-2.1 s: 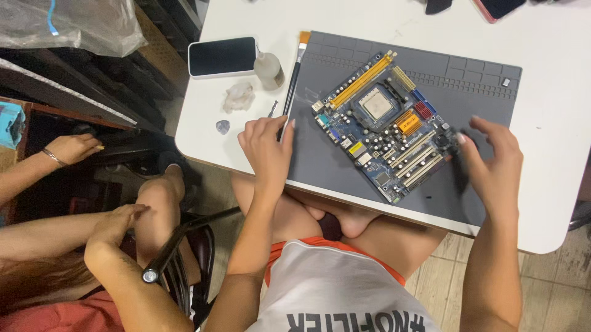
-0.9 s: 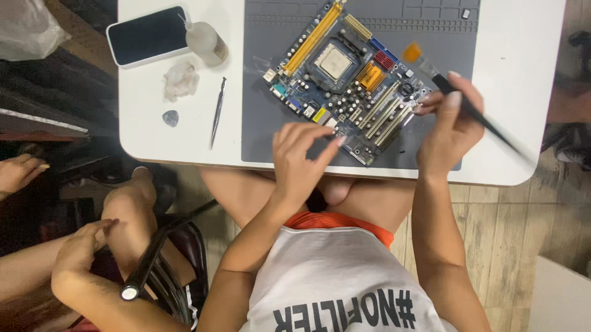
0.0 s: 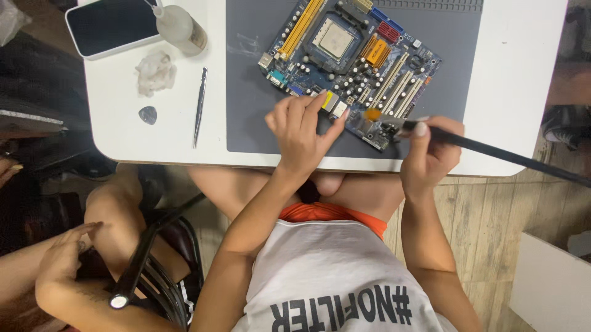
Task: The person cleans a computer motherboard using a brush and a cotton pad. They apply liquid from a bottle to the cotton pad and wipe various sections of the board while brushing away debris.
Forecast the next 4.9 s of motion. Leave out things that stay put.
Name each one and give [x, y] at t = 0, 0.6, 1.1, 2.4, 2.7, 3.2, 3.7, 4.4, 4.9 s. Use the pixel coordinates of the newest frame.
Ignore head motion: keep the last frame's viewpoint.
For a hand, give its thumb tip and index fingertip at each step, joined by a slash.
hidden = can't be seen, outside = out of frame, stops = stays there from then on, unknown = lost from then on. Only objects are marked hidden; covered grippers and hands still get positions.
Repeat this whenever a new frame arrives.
long black brush with orange bristles: [476, 147] [493, 97] [493, 82] [464, 145] [472, 139] [473, 89] [473, 108] [470, 137] [463, 172]
blue computer motherboard: [349, 66] [342, 67] [338, 62] stops
left hand: [347, 114]/[325, 97] [349, 115]/[325, 104] [351, 119]/[325, 105] [322, 117]/[319, 108] [324, 116]/[322, 106] [323, 117]/[322, 107] [322, 118]/[321, 109] [323, 118]/[322, 109] [333, 119]/[329, 103]
right hand: [420, 123]/[422, 122] [487, 83]/[465, 80] [448, 69]/[439, 71] [374, 120]/[373, 118] [362, 116]/[362, 116] [359, 106]/[360, 107] [396, 108]/[396, 106] [396, 119]/[394, 120] [387, 140]/[388, 136]

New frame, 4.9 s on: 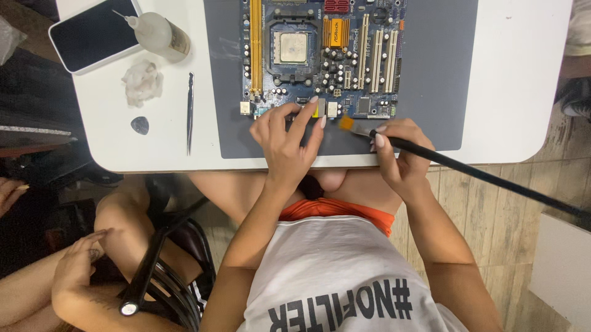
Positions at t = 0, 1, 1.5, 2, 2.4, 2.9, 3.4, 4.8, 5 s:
long black brush with orange bristles: [462, 168] [461, 103] [459, 77] [454, 51] [452, 40] [461, 43] [479, 62] [482, 71] [479, 76]
right hand: [379, 137]/[381, 132] [379, 96]/[380, 96] [380, 87]/[379, 90] [368, 78]/[370, 82] [361, 81]/[365, 82] [367, 77]/[369, 79] [380, 81]/[383, 86] [385, 82]/[389, 87] [384, 82]/[390, 85]

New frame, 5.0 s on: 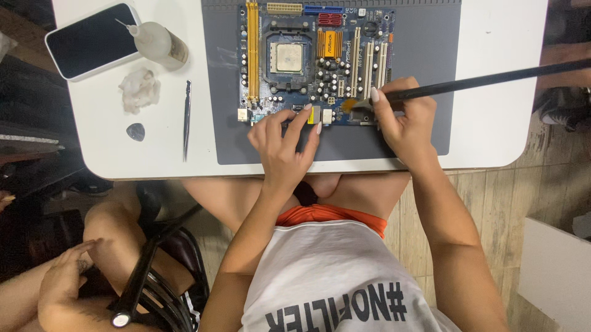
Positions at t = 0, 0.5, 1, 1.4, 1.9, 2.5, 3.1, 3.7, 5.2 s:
long black brush with orange bristles: [464, 84] [474, 96] [452, 110] [489, 113] [479, 136] [473, 113] [464, 107] [459, 102] [455, 105]
crumpled white cotton pad: [139, 89] [139, 89] [139, 89] [152, 90] [363, 134] [362, 132] [360, 134] [357, 133] [355, 135]
left hand: [318, 126]/[309, 110] [318, 125]/[310, 110] [176, 127]/[161, 114] [147, 107]/[140, 88] [363, 144]/[365, 143] [362, 141]/[359, 145] [360, 144]/[357, 150] [353, 143]/[349, 153] [350, 145]/[347, 155]
right hand: [377, 89]/[382, 92] [391, 92]/[396, 103] [445, 96]/[442, 108] [469, 102]/[453, 110] [391, 109]/[396, 109] [388, 110]/[393, 117] [375, 110]/[379, 116] [377, 93]/[381, 101] [371, 104]/[375, 111]

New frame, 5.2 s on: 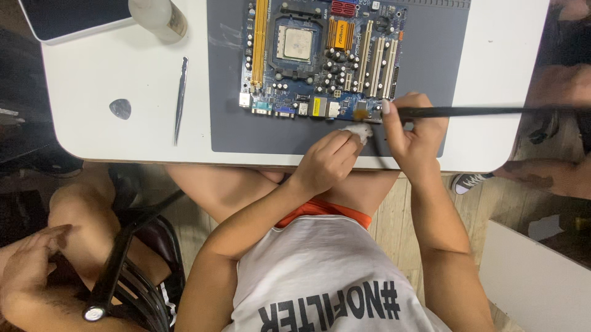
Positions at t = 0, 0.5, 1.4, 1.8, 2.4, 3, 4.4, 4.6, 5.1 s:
long black brush with orange bristles: [473, 111] [467, 91] [483, 118] [490, 117] [495, 101] [498, 96] [508, 132] [509, 117] [508, 115]
crumpled white cotton pad: [358, 132] [351, 132] [364, 131] [372, 133] [383, 131] [382, 130] [393, 127] stops
left hand: [359, 142]/[354, 152] [351, 142]/[347, 149] [367, 143]/[360, 150] [379, 144]/[370, 151] [388, 146]/[382, 151] [384, 144]/[377, 152] [392, 138]/[397, 133] [395, 136]/[398, 134] [394, 136]/[392, 137]
right hand: [387, 102]/[390, 109] [368, 106]/[373, 111] [402, 107]/[403, 115] [404, 111]/[409, 118] [402, 108]/[408, 115] [408, 100]/[413, 110] [439, 114]/[445, 114] [444, 110]/[444, 115] [438, 101]/[438, 120]

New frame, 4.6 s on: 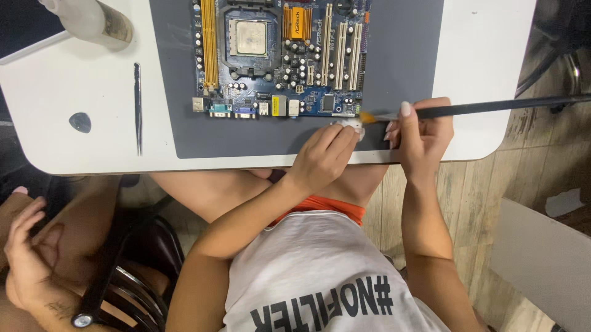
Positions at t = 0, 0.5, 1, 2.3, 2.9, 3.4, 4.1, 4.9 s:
long black brush with orange bristles: [476, 108] [473, 107] [463, 150] [456, 128] [455, 123] [440, 146] [430, 119] [430, 79]
crumpled white cotton pad: [352, 126] [350, 126] [346, 127] [348, 123] [343, 127] [329, 128] [317, 126] [317, 125]
left hand: [353, 136]/[357, 134] [354, 136]/[353, 136] [353, 140]/[350, 138] [347, 136]/[346, 140] [339, 139]/[339, 150] [333, 138]/[330, 146] [322, 137]/[321, 139] [322, 135]/[321, 137]
right hand: [406, 104]/[407, 108] [397, 95]/[400, 115] [388, 106]/[390, 124] [366, 102]/[380, 110] [363, 105]/[378, 115] [343, 108]/[357, 110] [330, 108]/[345, 113] [342, 87]/[352, 108]

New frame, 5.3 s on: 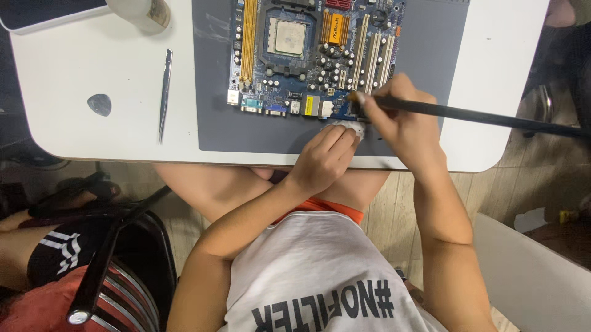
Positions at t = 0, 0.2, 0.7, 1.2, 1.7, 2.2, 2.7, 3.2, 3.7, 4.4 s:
long black brush with orange bristles: [466, 114] [465, 103] [455, 96] [464, 90] [457, 70] [457, 83] [461, 90] [467, 118] [415, 208] [413, 215]
crumpled white cotton pad: [352, 127] [351, 127] [341, 124] [342, 125] [343, 124] [343, 125] [339, 127] [338, 127] [341, 127] [335, 130]
left hand: [355, 137]/[353, 143] [354, 137]/[351, 143] [343, 132]/[342, 136] [345, 131]/[344, 136] [346, 131]/[345, 133] [344, 132]/[342, 136] [343, 136]/[341, 137] [343, 145]/[346, 135] [347, 140]/[350, 137] [343, 143]/[344, 139]
right hand: [362, 96]/[379, 102] [366, 90]/[379, 94] [347, 102]/[360, 105] [356, 91]/[369, 97] [355, 95]/[370, 105] [353, 103]/[368, 107] [363, 88]/[370, 104] [373, 99]/[376, 120] [353, 133]/[358, 138] [351, 135]/[356, 147]

